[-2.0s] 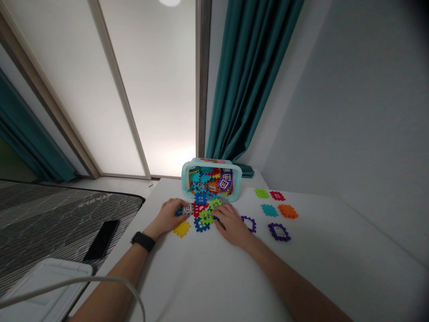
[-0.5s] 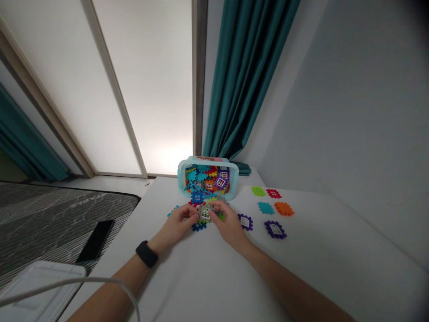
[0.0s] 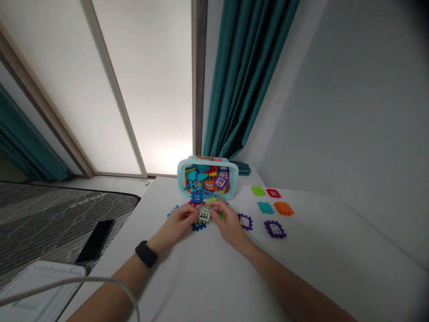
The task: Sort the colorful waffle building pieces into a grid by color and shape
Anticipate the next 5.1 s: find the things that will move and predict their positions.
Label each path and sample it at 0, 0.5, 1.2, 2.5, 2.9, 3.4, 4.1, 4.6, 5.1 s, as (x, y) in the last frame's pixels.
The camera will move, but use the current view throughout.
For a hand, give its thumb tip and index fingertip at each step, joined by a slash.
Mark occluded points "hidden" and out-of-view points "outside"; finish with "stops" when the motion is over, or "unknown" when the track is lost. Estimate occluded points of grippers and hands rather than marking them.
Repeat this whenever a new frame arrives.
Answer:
gray waffle piece with white window: (204, 215) (205, 214) (203, 215) (203, 214) (203, 212) (203, 212) (242, 218) (294, 233) (300, 232)
left hand: (199, 215)/(199, 220) (202, 224)/(200, 218) (205, 227)/(204, 213) (201, 222)/(199, 210) (199, 222)/(198, 204) (199, 221)/(198, 206) (236, 229)/(236, 212) (275, 238)/(280, 232) (283, 251)/(290, 240)
right hand: (210, 212)/(206, 207) (208, 211)/(206, 207) (206, 215)/(208, 208) (208, 222)/(202, 209) (209, 221)/(205, 208) (210, 220)/(205, 209) (248, 228)/(245, 219) (302, 246)/(296, 235) (307, 241)/(297, 233)

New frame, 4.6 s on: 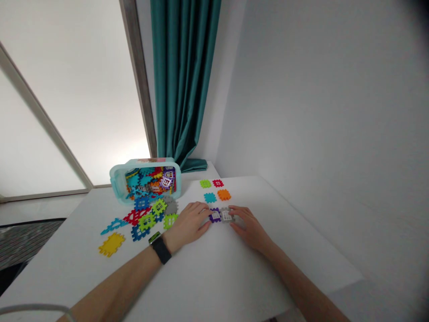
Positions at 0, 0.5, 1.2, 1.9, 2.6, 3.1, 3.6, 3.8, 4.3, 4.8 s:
left hand: (210, 224)/(214, 217) (218, 233)/(223, 221) (215, 232)/(222, 220) (214, 231)/(221, 220) (204, 224)/(210, 213) (156, 224)/(162, 216) (144, 230)/(153, 224) (145, 232)/(152, 224) (151, 236)/(157, 226) (152, 227)/(156, 222)
right hand: (233, 223)/(228, 215) (238, 217)/(232, 213) (237, 217)/(231, 213) (237, 217)/(231, 213) (234, 215)/(227, 210) (188, 221)/(181, 219) (173, 224)/(165, 217) (173, 229)/(167, 223) (175, 232)/(165, 231) (169, 224)/(166, 214)

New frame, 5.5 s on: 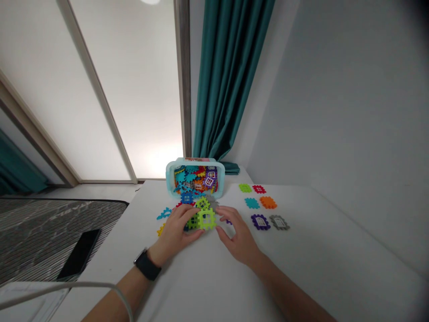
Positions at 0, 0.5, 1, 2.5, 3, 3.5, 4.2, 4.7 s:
lime green square waffle piece: (206, 219) (206, 217) (207, 219) (212, 224) (211, 223) (206, 220) (208, 223) (217, 214)
left hand: (201, 229)/(200, 211) (202, 227)/(202, 208) (201, 227)/(201, 209) (206, 224)/(203, 234) (206, 233)/(205, 220) (203, 231)/(200, 214) (205, 234)/(202, 216) (211, 224)/(211, 210)
right hand: (218, 228)/(215, 213) (218, 226)/(213, 220) (219, 227)/(213, 221) (218, 219)/(214, 222) (222, 227)/(215, 228) (218, 230)/(210, 225) (219, 230)/(212, 227) (228, 222)/(222, 217)

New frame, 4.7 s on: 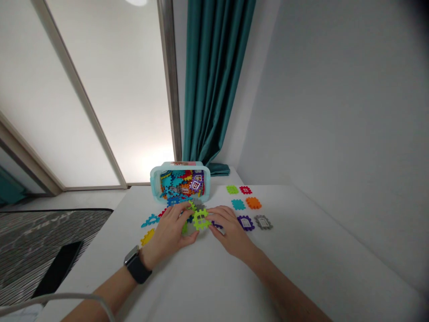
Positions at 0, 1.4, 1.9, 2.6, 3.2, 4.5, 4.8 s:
lime green square waffle piece: (201, 219) (233, 189) stops
left hand: (195, 230)/(195, 215) (231, 192)/(228, 183) (230, 194)/(227, 187) (230, 195)/(227, 190) (230, 194)/(228, 191) (231, 193)/(229, 186) (236, 194)/(235, 187)
right hand: (211, 226)/(205, 222) (239, 190)/(236, 187) (239, 191)/(236, 188) (239, 192)/(236, 189) stops

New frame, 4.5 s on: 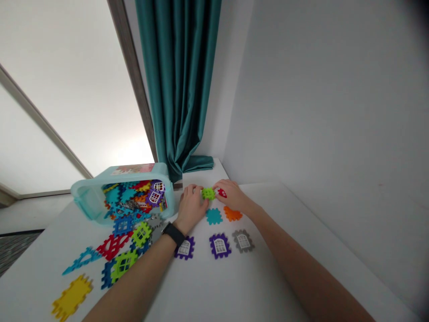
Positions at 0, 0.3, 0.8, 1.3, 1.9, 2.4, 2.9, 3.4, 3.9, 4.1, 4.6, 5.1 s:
light blue triangular waffle piece: (84, 259) (84, 259) (84, 259) (84, 259) (84, 259) (86, 260) (80, 260) (78, 284) (91, 273) (89, 271) (94, 270) (97, 284)
left hand: (205, 200)/(203, 191) (209, 202)/(208, 193) (187, 225)/(191, 215) (105, 249)/(116, 238) (69, 263)/(83, 254) (86, 265)/(94, 257) (83, 265)/(87, 255) (85, 288)/(80, 279) (85, 280)/(88, 261) (76, 281)/(87, 264) (78, 270)/(96, 264) (89, 280)/(102, 280)
right hand: (216, 195)/(213, 192) (217, 199)/(213, 195) (205, 215)/(200, 210) (161, 232)/(156, 229) (123, 269)/(111, 268) (123, 275)/(113, 275) (122, 275)/(112, 275) (108, 284)/(91, 294) (114, 277)/(98, 292) (112, 277)/(100, 289) (111, 283)/(97, 287) (113, 277)/(100, 277)

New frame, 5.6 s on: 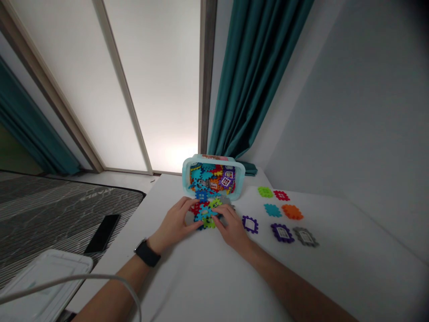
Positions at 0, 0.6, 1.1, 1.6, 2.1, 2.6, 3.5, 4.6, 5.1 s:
light blue triangular waffle piece: (207, 215) (210, 208) (210, 215) (247, 240) (297, 268) (296, 264) stops
left hand: (202, 223)/(201, 203) (199, 216)/(199, 214) (204, 225)/(203, 223) (234, 248)/(230, 247) (285, 301)/(297, 281) (281, 304)/(293, 280) (278, 294)/(292, 283) (183, 214)/(186, 212) (185, 236)/(188, 224)
right hand: (214, 217)/(211, 213) (216, 214)/(213, 210) (220, 217)/(217, 213) (257, 247)/(254, 244) (309, 277)/(304, 272) (309, 272)/(306, 268) (314, 272)/(311, 265) (216, 239)/(208, 227) (216, 243)/(207, 232)

